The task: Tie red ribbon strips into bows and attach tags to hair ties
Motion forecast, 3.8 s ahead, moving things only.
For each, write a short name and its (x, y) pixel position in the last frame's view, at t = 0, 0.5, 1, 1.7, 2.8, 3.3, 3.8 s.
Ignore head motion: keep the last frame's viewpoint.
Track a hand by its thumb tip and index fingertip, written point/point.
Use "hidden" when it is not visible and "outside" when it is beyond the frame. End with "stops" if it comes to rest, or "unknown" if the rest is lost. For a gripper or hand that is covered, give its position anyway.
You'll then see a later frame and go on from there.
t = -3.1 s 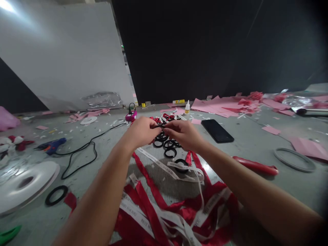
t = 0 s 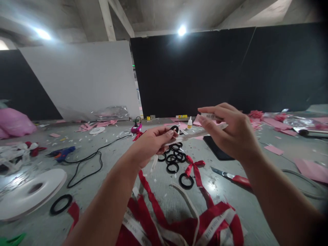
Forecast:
black hair tie: (174, 131) (168, 129) (167, 131) (166, 130) (151, 125) (147, 125) hidden
white printed ribbon strip: (187, 137) (179, 135) (180, 131) (180, 130) (164, 125) (146, 142) hidden
black smartphone: (218, 148) (218, 148) (218, 148) (218, 148) (218, 148) (211, 139) (182, 136)
left hand: (177, 132)/(178, 136) (177, 131)/(175, 134) (180, 133)/(173, 140) (177, 133)/(170, 137) (161, 127)/(158, 132) (155, 127)/(153, 132) (179, 163)/(175, 154)
right hand: (199, 118)/(197, 111) (187, 137)/(187, 131) (195, 123)/(188, 128) (198, 123)/(190, 125) (208, 134)/(214, 123) (206, 142)/(213, 131) (175, 142)/(186, 126)

